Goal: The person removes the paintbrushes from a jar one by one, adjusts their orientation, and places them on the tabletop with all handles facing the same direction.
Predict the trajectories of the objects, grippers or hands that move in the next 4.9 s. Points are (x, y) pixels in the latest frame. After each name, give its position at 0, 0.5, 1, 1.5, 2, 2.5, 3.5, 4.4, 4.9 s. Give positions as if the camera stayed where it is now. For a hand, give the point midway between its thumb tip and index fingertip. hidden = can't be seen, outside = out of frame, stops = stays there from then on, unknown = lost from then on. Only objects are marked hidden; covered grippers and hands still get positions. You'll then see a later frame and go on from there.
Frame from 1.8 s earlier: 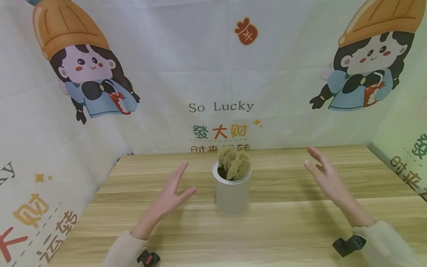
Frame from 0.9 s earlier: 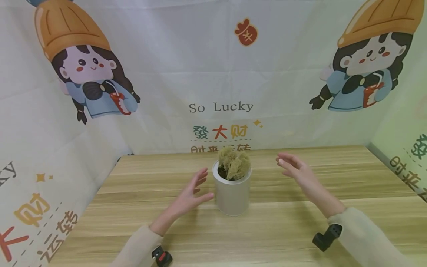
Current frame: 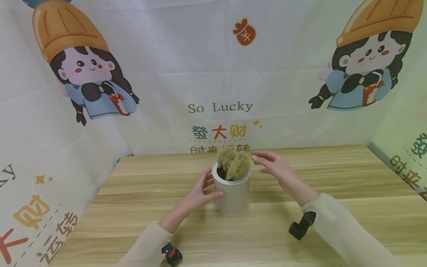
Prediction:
narrow paintbrush with orange handle: hidden hidden hidden hidden (242, 157) (245, 153) (267, 133) (273, 171) (272, 185)
right hand: (244, 153) (238, 153) (237, 153) (238, 153) (238, 151) (243, 141) (269, 109) (263, 139) (260, 153)

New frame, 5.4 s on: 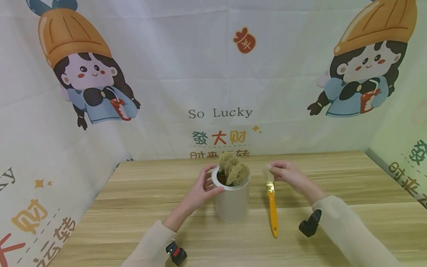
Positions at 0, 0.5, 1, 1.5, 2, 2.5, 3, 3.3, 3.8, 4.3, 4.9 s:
narrow paintbrush with orange handle: (272, 197) (270, 200) (268, 202) (270, 204) stops
right hand: (259, 167) (256, 169) (256, 172) (258, 174) (260, 174) (254, 163) (244, 153) (238, 149) (229, 147) (223, 151) (223, 153)

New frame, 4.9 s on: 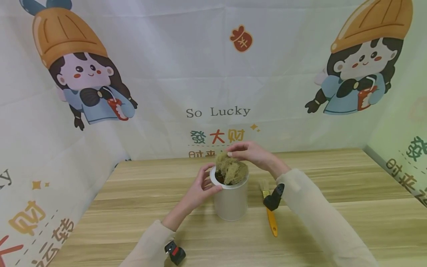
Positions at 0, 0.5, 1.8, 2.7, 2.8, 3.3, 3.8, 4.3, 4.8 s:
wide paintbrush with orange handle: (223, 161) (224, 161) (231, 154) (241, 135) (243, 133) (262, 133) (275, 143) (285, 153) (292, 163)
right hand: (221, 152) (223, 150) (233, 128) (250, 108) (254, 107) (271, 108) (277, 118) (279, 126) (283, 135)

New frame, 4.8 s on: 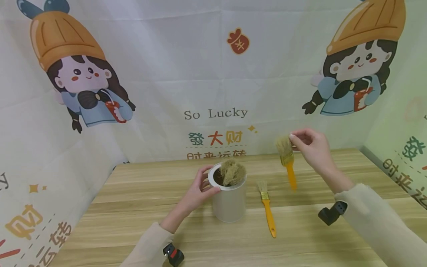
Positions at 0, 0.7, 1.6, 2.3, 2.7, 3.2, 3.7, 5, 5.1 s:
wide paintbrush with orange handle: (289, 164) (289, 182) (285, 195) (283, 199) stops
right hand: (280, 136) (281, 152) (275, 167) (275, 174) (275, 174) (267, 168) (256, 169) (234, 166) (234, 166)

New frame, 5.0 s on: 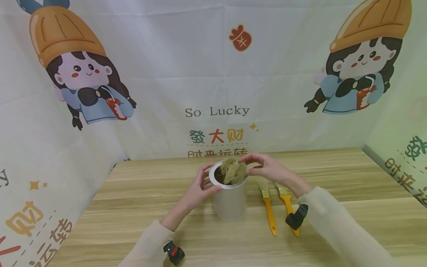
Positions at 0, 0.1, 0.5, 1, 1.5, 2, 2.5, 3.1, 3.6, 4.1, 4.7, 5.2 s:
medium paintbrush with orange handle: hidden hidden hidden (241, 171) (241, 164) (243, 161) (248, 152) (264, 140) (288, 148) (303, 162) (311, 181) (311, 194)
right hand: (235, 164) (235, 165) (235, 165) (236, 163) (238, 153) (245, 145) (255, 134) (273, 123) (286, 126) (293, 136) (297, 153) (294, 165)

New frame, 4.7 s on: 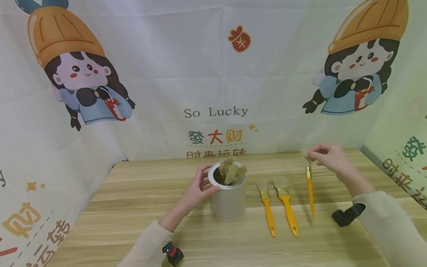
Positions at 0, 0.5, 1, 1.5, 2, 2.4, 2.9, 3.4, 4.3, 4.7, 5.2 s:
medium paintbrush with orange handle: (310, 182) (310, 195) (307, 198) (303, 199) (301, 200) stops
right hand: (295, 153) (292, 166) (289, 170) (286, 174) (283, 176) (284, 176) (284, 171) (275, 175) (257, 173) (248, 169) (237, 167)

